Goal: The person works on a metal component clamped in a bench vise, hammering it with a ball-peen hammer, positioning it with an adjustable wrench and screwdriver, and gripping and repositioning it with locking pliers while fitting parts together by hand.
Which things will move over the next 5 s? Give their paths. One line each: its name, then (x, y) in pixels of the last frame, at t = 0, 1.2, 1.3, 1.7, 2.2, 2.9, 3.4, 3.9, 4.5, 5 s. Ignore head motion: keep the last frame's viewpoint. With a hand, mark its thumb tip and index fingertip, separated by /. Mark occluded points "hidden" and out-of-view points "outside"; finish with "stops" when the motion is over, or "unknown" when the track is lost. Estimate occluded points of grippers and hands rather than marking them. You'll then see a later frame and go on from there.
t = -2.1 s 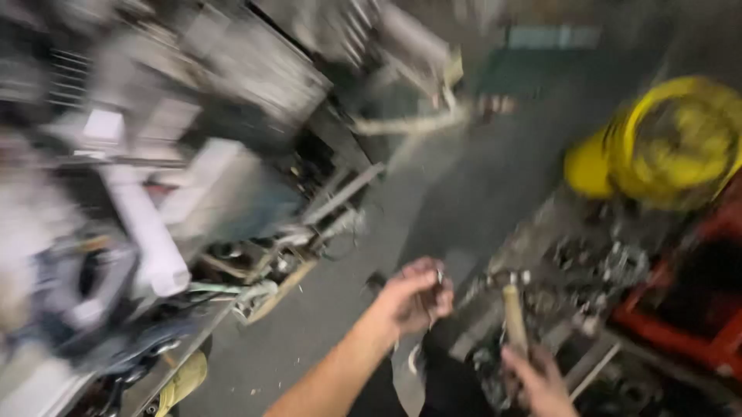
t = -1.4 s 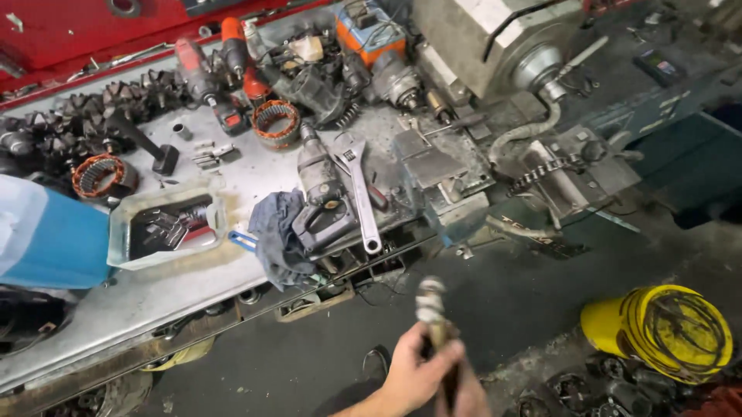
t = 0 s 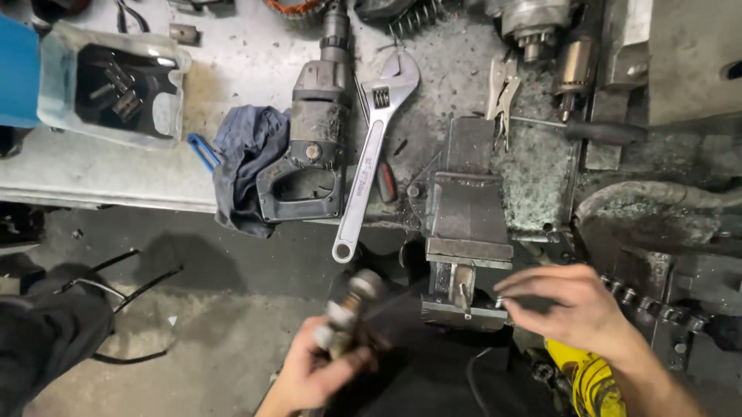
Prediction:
ball-peen hammer with wooden handle: (336, 342) (327, 337) (327, 335) (327, 327) (334, 316) (355, 291) (299, 325) (301, 283) (291, 274) (324, 293)
red and black screwdriver: (383, 169) (383, 169) (383, 169) (383, 169) (383, 169) (383, 169) hidden hidden (326, 257) (407, 235)
left hand: (362, 356)/(364, 349) (350, 346)/(347, 341) (349, 342)/(347, 340) (352, 337)/(348, 338) (356, 323)/(353, 315) (372, 297)/(362, 292) (319, 323)/(316, 322) (313, 284)/(300, 272) (314, 273)/(296, 252) (340, 290)/(329, 276)
right hand: (511, 310)/(504, 296) (499, 312)/(483, 301) (500, 312)/(484, 297) (512, 318)/(495, 282) (574, 159)/(594, 114) (488, 145)/(492, 104) (365, 205)/(356, 200) (358, 200)/(342, 198) (371, 260)/(334, 240) unknown

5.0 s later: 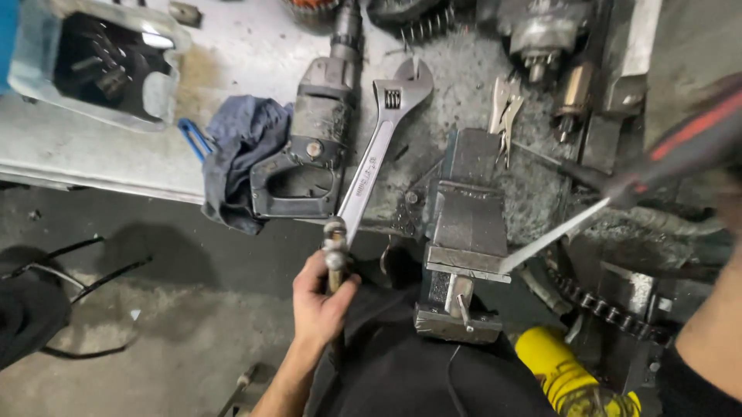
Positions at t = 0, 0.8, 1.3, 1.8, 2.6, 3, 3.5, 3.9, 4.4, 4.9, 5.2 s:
ball-peen hammer with wooden handle: (335, 278) (351, 272) (354, 268) (356, 264) (359, 254) (359, 255) (356, 262) (354, 260) (354, 261) (354, 258) (356, 254)
red and black screwdriver: (443, 240) (566, 232) (551, 221) (515, 214) (530, 199) (545, 186) (537, 188) (545, 184) (535, 178) (536, 175) (527, 176)
left hand: (351, 278)/(343, 262) (364, 275)/(349, 271) (368, 271)/(357, 260) (367, 268)/(359, 257) (369, 262)/(358, 251) (370, 262)/(355, 254) (367, 268)/(353, 257) (364, 268)/(351, 255) (364, 267)/(353, 253) (364, 266)/(353, 250) (366, 260)/(355, 245)

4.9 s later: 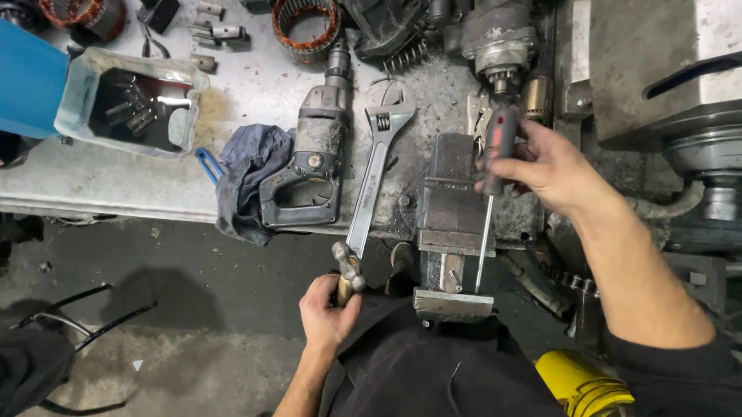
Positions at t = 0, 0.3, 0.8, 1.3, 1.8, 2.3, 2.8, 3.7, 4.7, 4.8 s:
ball-peen hammer with wooden handle: (344, 287) (346, 282) (470, 123) (517, 126) (487, 137) (485, 137) (479, 147) (355, 275) (432, 321) (477, 321)
red and black screwdriver: (493, 191) (486, 192) (498, 189) (526, 186) (507, 186) (517, 187) (514, 187) (589, 160) (401, 206) (401, 206)
left hand: (355, 294)/(343, 279) (356, 287)/(344, 273) (519, 159)/(473, 136) (569, 162)/(519, 139) (534, 163)/(516, 146) (540, 173)/(499, 156) (515, 169)/(505, 157) (386, 283)/(371, 285) (392, 375)/(407, 330) (371, 380)/(385, 339)
right hand: (493, 163)/(491, 128) (480, 204)/(474, 172) (484, 223)/(487, 196) (496, 236)/(496, 226) (533, 118)/(519, 93) (513, 122)/(547, 120) (503, 127)/(539, 134) (658, 157)/(679, 154) (420, 352)/(428, 334) (439, 349)/(449, 335)

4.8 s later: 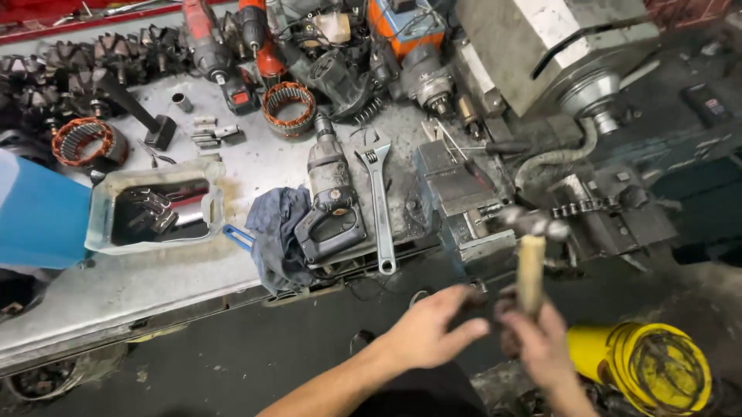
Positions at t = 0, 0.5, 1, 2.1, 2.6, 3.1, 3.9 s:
ball-peen hammer with wooden handle: (530, 276) (551, 278) (580, 269) (639, 242) (626, 253) (528, 199) (499, 166)
left hand: (480, 330)/(475, 299) (366, 365)/(362, 360) (387, 366)/(382, 363) (430, 325)/(420, 310) (510, 266)/(495, 249) (455, 241)/(451, 239) (406, 234)/(410, 257)
right hand: (504, 316)/(506, 304) (545, 308)/(571, 336) (568, 300)/(590, 322) (621, 283)/(635, 300) (614, 297)/(623, 315) (530, 220)/(543, 227) (543, 248)/(551, 245)

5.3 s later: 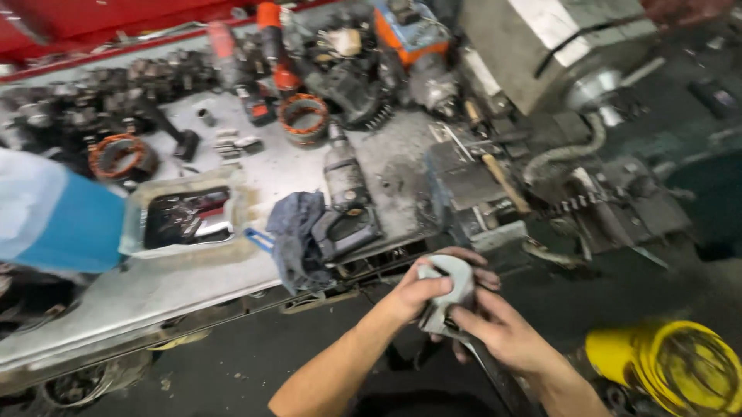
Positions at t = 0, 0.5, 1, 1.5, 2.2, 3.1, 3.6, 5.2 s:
large silver adjustable wrench: (475, 342) (598, 326) (559, 287) (510, 282) (511, 292) (491, 288) (487, 286) (499, 340)
left hand: (445, 283)/(474, 257) (576, 268)/(598, 253) (544, 244)/(552, 224) (498, 229)/(534, 221) (506, 238)/(526, 228) (483, 200)/(516, 227) (479, 195)/(516, 223) (478, 410)/outside
right hand: (455, 312)/(438, 296) (559, 301)/(548, 294) (523, 271)/(520, 276) (497, 256)/(492, 265) (501, 254)/(493, 265) (490, 249)/(479, 252) (485, 246)/(477, 252) (502, 282)/(477, 288)

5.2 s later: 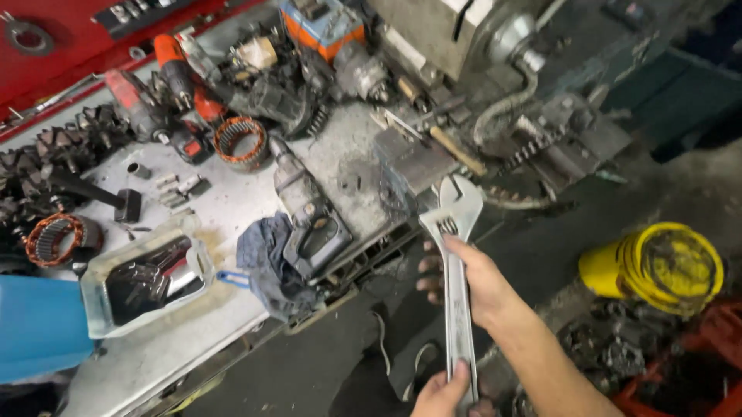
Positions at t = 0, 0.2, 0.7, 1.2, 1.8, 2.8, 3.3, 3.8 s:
large silver adjustable wrench: (456, 295) (451, 302) (385, 291) (312, 216) (304, 148) (306, 57) (360, 48) (381, 40)
left hand: (463, 362)/(479, 386) (457, 371)/(463, 396) (380, 333)/(368, 362) (248, 251)/(244, 246) (219, 118)/(225, 126) outside/(286, 6) outside (329, 91)/(326, 77)
right hand: (449, 238)/(430, 249) (444, 263)/(444, 284) (397, 239)/(402, 260) (338, 174)/(333, 196) (323, 114)/(325, 115) (306, 73)/(311, 78) (343, 50)/(346, 57) (371, 52)/(373, 55)

